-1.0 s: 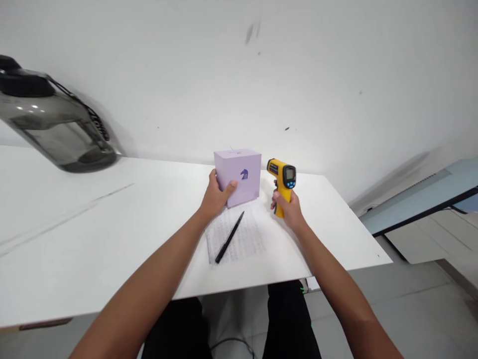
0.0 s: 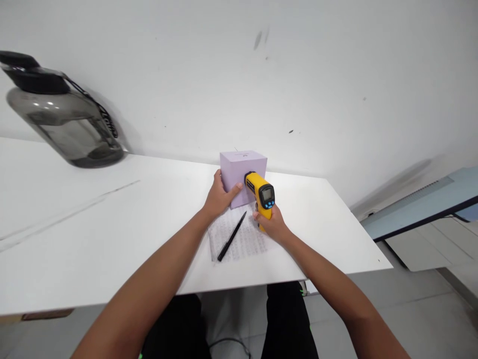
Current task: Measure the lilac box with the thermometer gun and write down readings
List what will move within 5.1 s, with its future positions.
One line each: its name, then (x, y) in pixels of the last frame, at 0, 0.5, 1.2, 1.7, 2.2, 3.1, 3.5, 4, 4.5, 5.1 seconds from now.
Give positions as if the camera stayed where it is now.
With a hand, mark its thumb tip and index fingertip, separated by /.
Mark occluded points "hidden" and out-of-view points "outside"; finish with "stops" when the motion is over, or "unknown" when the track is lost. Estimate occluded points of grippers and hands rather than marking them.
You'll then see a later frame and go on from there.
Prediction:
yellow thermometer gun: (261, 196) (261, 196) (270, 191) (271, 191) (269, 191) (283, 189) (279, 189) (282, 193) stops
black pen: (232, 236) (232, 236) (232, 236) (232, 236) (232, 236) (232, 236) (232, 236) (290, 218) (282, 198) (282, 201)

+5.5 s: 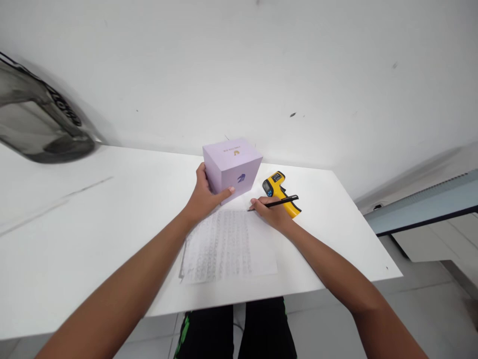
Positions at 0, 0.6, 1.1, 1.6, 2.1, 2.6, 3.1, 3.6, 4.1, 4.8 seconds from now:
yellow thermometer gun: (279, 192) (279, 192) (279, 192) (279, 192) (279, 192) (279, 192) (279, 192) (278, 191) (252, 187) (239, 202)
black pen: (274, 203) (272, 203) (272, 203) (271, 203) (271, 204) (280, 207) (243, 234) (236, 241) stops
left hand: (234, 188)/(212, 161) (236, 188)/(212, 159) (236, 189)/(213, 159) (236, 189)/(213, 160) (236, 189)/(213, 160) (235, 189)/(211, 162) (225, 178)/(213, 164) (215, 174)/(211, 164) stops
right hand: (248, 199)/(250, 212) (249, 198)/(252, 212) (249, 199)/(253, 212) (250, 197)/(254, 212) (251, 196)/(255, 212) (251, 198)/(256, 213) (251, 215)/(236, 208) (271, 203)/(278, 200) (241, 201)/(249, 202) (228, 214)/(239, 213)

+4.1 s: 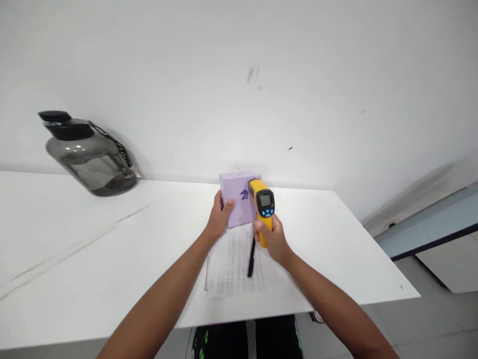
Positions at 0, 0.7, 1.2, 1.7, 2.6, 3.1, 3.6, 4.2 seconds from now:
yellow thermometer gun: (263, 207) (255, 220) (255, 217) (270, 210) (267, 210) (267, 212) (266, 213) (286, 197)
right hand: (254, 220)/(260, 221) (244, 231)/(252, 232) (242, 235)/(250, 222) (254, 225)/(262, 211) (253, 226)/(261, 216) (252, 228)/(260, 218) (252, 229)/(258, 218) (278, 200)/(286, 196)

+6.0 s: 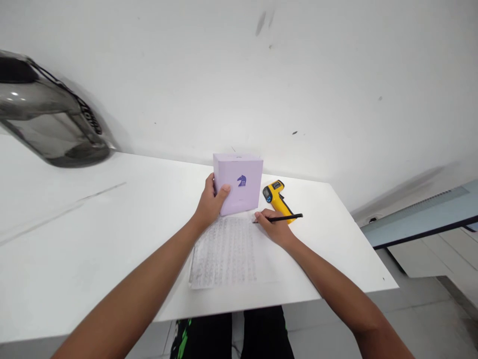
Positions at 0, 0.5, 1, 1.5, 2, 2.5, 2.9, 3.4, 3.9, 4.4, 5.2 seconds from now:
yellow thermometer gun: (278, 200) (278, 200) (278, 200) (278, 200) (278, 200) (278, 200) (278, 200) (278, 200) (278, 199) (278, 197) (255, 208)
black pen: (279, 218) (278, 219) (279, 218) (279, 218) (279, 218) (283, 216) (284, 233) (247, 244) (234, 244) stops
right hand: (252, 212)/(258, 225) (251, 212)/(257, 225) (251, 214)/(258, 226) (253, 212)/(259, 225) (253, 210)/(264, 225) (256, 207)/(262, 222) (257, 215)/(256, 224) (254, 229)/(240, 214) (275, 205)/(286, 195) (274, 202)/(278, 202) (241, 221)/(252, 220)

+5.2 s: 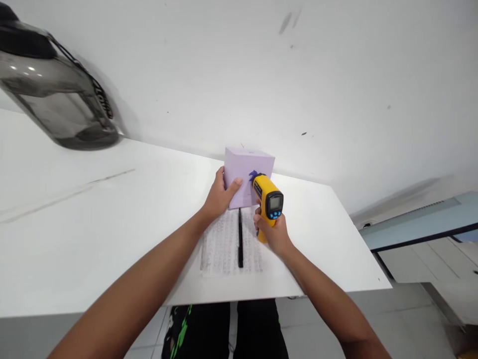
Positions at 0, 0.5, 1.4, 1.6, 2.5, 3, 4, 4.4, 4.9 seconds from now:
yellow thermometer gun: (267, 202) (266, 203) (286, 196) (286, 197) (292, 193) (283, 197) (290, 204) stops
black pen: (240, 237) (240, 237) (240, 237) (240, 237) (240, 237) (240, 237) (252, 240) (256, 208) (291, 216)
right hand: (249, 216)/(259, 215) (249, 216)/(255, 212) (265, 203)/(274, 205) (265, 205)/(274, 205) (279, 199)/(289, 194) (275, 205)/(283, 198) (256, 223)/(243, 222) (263, 213)/(257, 213) (273, 203)/(256, 218)

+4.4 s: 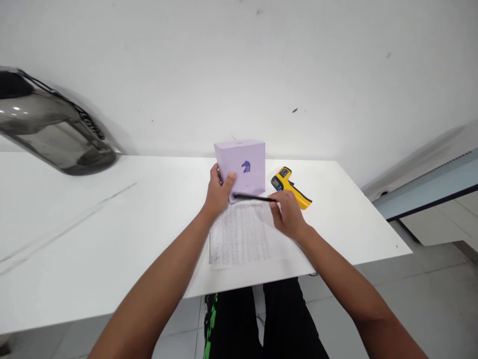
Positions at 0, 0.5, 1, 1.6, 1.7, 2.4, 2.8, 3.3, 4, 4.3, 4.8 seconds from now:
black pen: (255, 197) (291, 199) (285, 199) (283, 198) (283, 198) (282, 199) (282, 198) (282, 199) (258, 220) (241, 216) (241, 216)
right hand: (264, 201)/(259, 202) (271, 189)/(259, 206) (258, 195)/(270, 209) (258, 196)/(268, 209) (258, 196)/(269, 209) (258, 195)/(271, 209) (259, 195)/(271, 209) (258, 196)/(272, 209) (266, 210)/(252, 198) (276, 193)/(268, 188) (278, 189)/(289, 188)

